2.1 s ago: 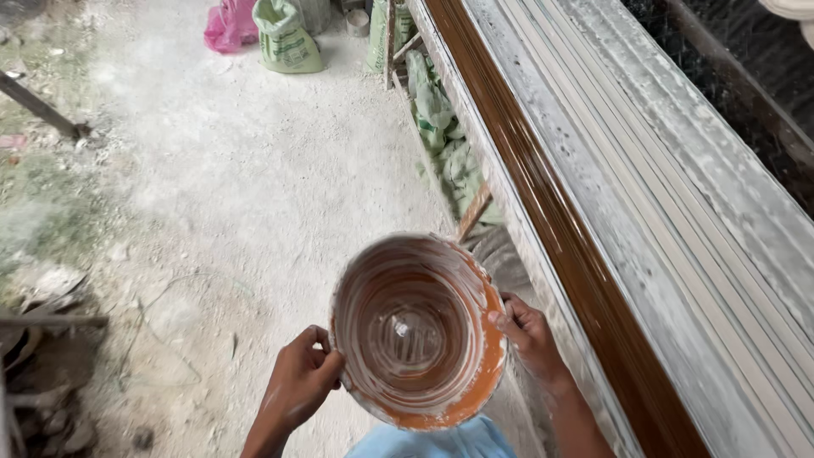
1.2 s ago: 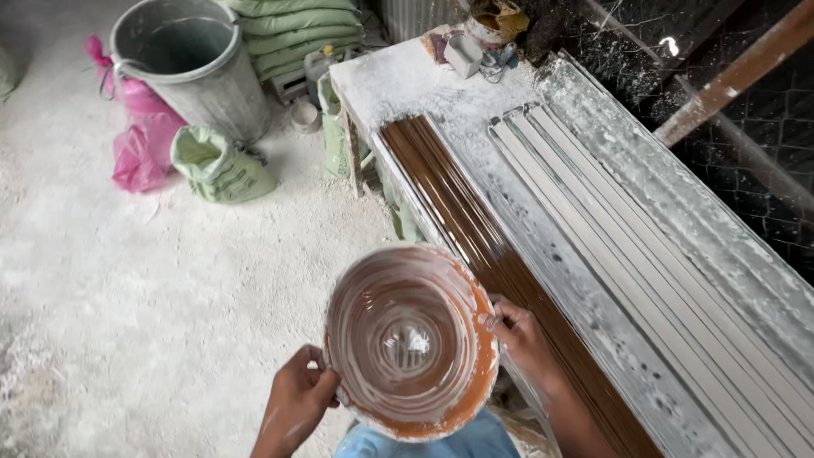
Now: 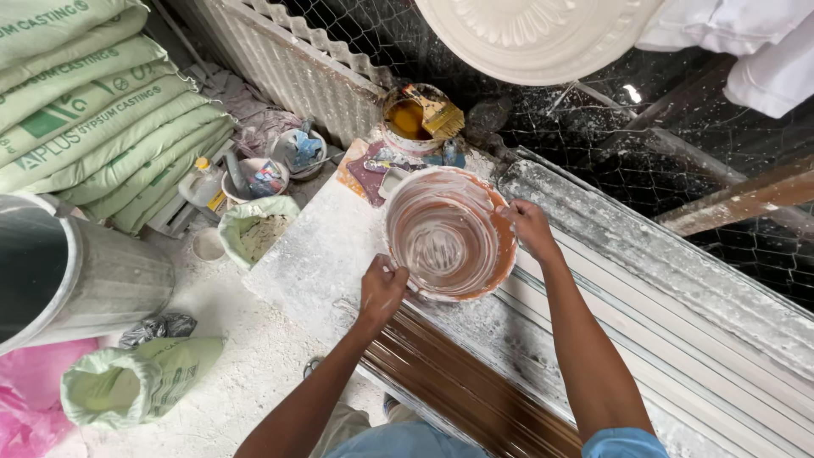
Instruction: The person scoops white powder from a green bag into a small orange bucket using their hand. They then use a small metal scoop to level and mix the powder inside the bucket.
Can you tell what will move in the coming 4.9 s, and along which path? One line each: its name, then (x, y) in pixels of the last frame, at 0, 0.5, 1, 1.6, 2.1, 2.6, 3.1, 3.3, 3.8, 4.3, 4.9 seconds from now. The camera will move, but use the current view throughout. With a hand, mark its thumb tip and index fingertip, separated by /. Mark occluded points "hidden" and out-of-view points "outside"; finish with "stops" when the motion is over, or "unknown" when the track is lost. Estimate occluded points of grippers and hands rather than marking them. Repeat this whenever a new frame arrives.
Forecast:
small orange bucket: (449, 235) (469, 231) (455, 234) stops
open green bag of white powder: (131, 380) (131, 380) (131, 380) (154, 384) (169, 388) (89, 416) (74, 337) (165, 263) (286, 241) (291, 249) (290, 252)
left hand: (404, 269)/(398, 269) (361, 275)/(351, 267) (164, 406)/(169, 402) (143, 387)/(110, 406) (134, 413)/(143, 408) (51, 408)/(66, 404) (7, 422)/outside (121, 370)/(91, 363) (228, 303)/(245, 306) (221, 253)/(244, 259) (180, 275)/(207, 269)
right hand: (500, 207)/(515, 222) (515, 190)/(529, 175) (240, 315)/(230, 302) (198, 377)/(227, 354) (218, 359)/(225, 355) (132, 373)/(149, 354) (202, 218)/(213, 205) (261, 155)/(263, 144) (338, 167)/(342, 168) (298, 169)/(311, 162) (338, 197)/(389, 188)

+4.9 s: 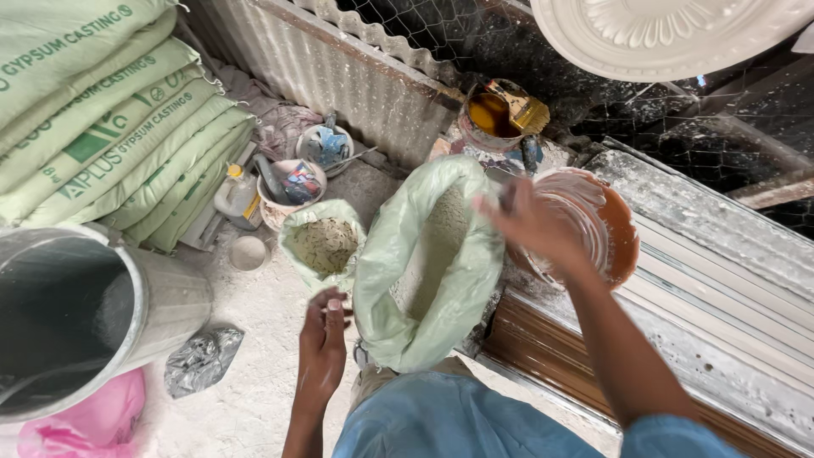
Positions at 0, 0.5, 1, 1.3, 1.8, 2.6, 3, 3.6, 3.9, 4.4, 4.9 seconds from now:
open green bag of white powder: (427, 263) (442, 267) (435, 257) (436, 264) (440, 269) (442, 265) (444, 264) (454, 259) (450, 256) (451, 259) (445, 264)
left hand: (333, 300)/(340, 288) (363, 244)/(371, 252) (379, 254)/(379, 250) (389, 262)/(384, 246) (385, 246)/(377, 233) (385, 261)/(359, 237) (391, 252)/(364, 228) (431, 242)/(402, 212) (441, 247)/(417, 217) (425, 252)/(403, 224) (400, 268)/(368, 239)
right hand: (478, 206)/(504, 190) (534, 240)/(514, 240) (405, 249)/(405, 235) (407, 244)/(399, 228) (425, 287)/(414, 293) (407, 274)/(397, 266) (397, 278)/(392, 267) (485, 229)/(490, 224) (556, 220)/(550, 219) (547, 215)/(553, 219) (450, 249)/(433, 236)

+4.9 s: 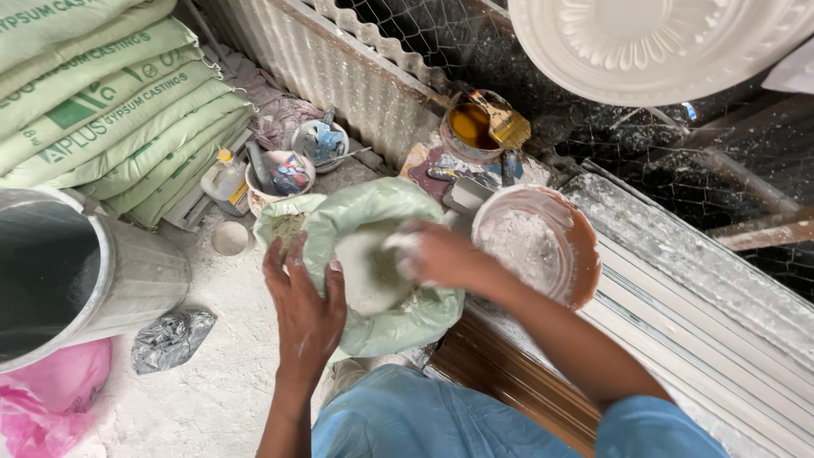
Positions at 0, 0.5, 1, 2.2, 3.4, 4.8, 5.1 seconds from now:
open green bag of white powder: (382, 267) (380, 269) (384, 273) (382, 268) (389, 268) (398, 273) (401, 274)
left hand: (335, 266)/(304, 233) (337, 273)/(313, 239) (332, 264)/(311, 229) (329, 255)/(303, 224) (348, 262)/(325, 224) (362, 283)/(348, 241) (366, 281)/(352, 240)
right hand: (404, 254)/(389, 240) (365, 262)/(368, 250) (378, 286)/(375, 292) (374, 274)/(366, 242) (436, 264)/(430, 245) (382, 282)/(374, 273) (391, 288)/(380, 294)

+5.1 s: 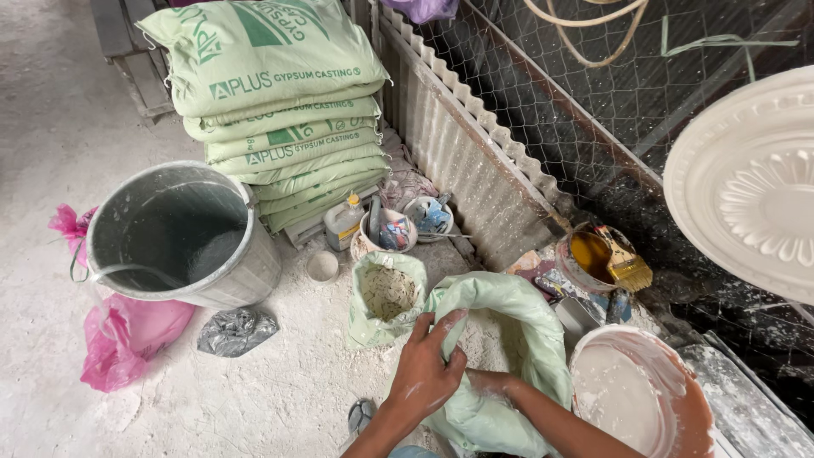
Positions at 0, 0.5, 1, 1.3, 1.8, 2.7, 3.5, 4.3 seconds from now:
open green bag of white powder: (493, 361) (492, 357) (493, 357) (489, 357) (478, 350) (494, 356) (486, 357) (486, 357)
left hand: (458, 353)/(460, 310) (462, 358)/(461, 314) (461, 351)/(455, 311) (450, 342)/(445, 307) (437, 330)/(432, 301) (453, 337)/(450, 303) stops
right hand: (453, 374)/(438, 375) (473, 344)/(454, 340) (480, 343)/(461, 335) (487, 347)/(468, 337) (622, 387)/(610, 371) (586, 380)/(582, 379) (446, 386)/(438, 378) (450, 394)/(449, 394)

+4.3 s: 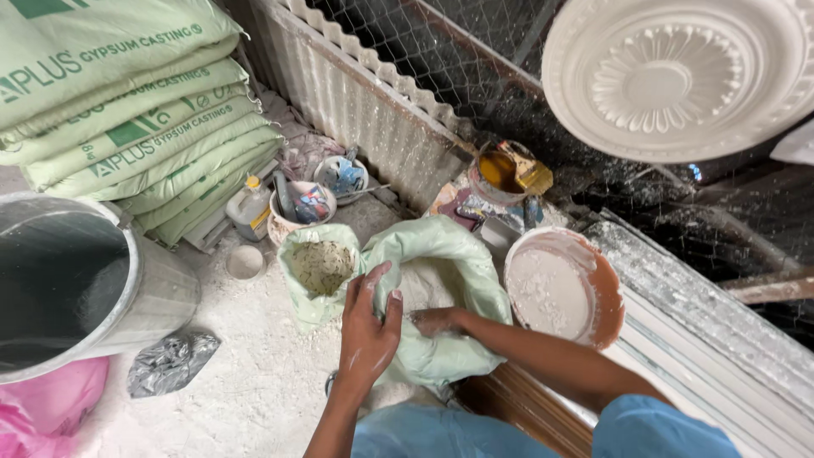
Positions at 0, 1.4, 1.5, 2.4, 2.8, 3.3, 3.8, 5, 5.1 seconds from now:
left hand: (395, 296)/(388, 264) (374, 281)/(368, 262) (375, 280)/(367, 260) (381, 288)/(381, 261) (377, 301)/(376, 280) (377, 293)/(371, 272) (382, 288)/(380, 273) (379, 286)/(380, 275) (375, 285)/(377, 273)
right hand: (412, 338)/(412, 338) (536, 295)/(539, 278) (549, 289)/(554, 268) (470, 282)/(462, 272) (412, 316)/(427, 311) (396, 291)/(397, 290) (394, 321)/(392, 313) (403, 306)/(395, 293) (410, 306)/(402, 293)

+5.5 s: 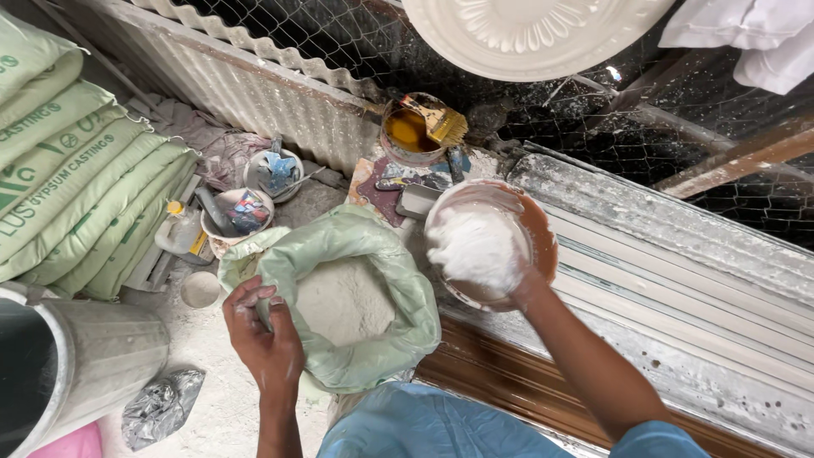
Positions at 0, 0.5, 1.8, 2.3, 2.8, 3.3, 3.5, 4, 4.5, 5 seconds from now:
left hand: (275, 302)/(271, 290) (273, 304)/(268, 292) (290, 305)/(274, 280) (298, 300)/(282, 276) (298, 301)/(281, 277) (286, 286)/(270, 266) (279, 276)/(260, 257) (276, 272)/(252, 254) (279, 273)/(254, 255) (301, 301)/(290, 265)
right hand: (463, 235)/(441, 235) (496, 223)/(495, 223) (363, 338)/(370, 336) (342, 315)/(338, 312) (359, 342)/(353, 335) (335, 328)/(324, 313) (389, 294)/(369, 275) (502, 224)/(490, 223) (494, 246)/(500, 242) (367, 312)/(354, 301)

